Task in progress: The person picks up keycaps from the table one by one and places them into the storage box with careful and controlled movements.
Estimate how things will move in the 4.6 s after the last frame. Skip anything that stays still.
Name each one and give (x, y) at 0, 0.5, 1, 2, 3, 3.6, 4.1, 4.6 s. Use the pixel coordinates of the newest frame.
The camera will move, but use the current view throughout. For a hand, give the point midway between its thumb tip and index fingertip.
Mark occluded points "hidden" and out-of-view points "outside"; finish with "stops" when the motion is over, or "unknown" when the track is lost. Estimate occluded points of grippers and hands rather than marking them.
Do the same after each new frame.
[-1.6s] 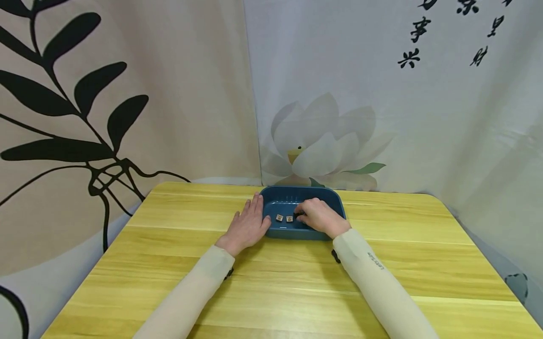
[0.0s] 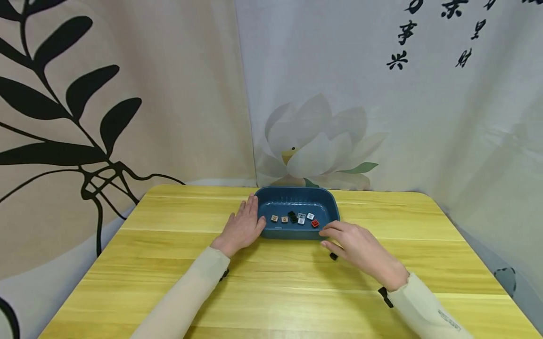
black keycap: (333, 255) (333, 255) (333, 258) (336, 255) (321, 221) (313, 213) stops
right hand: (316, 242) (324, 254) (324, 258) (328, 255) (312, 225) (305, 215) stops

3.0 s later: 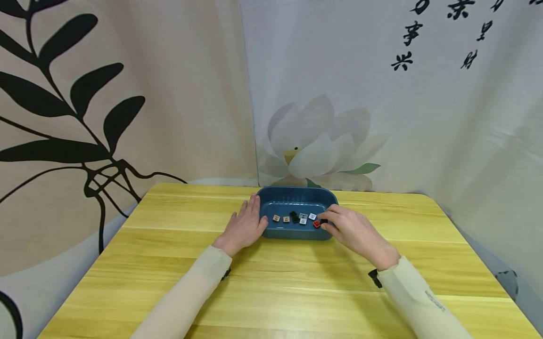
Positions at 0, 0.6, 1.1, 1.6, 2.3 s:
black keycap: (323, 221) (315, 213) (313, 212) (311, 215) (311, 222)
right hand: (315, 225) (307, 216) (304, 215) stops

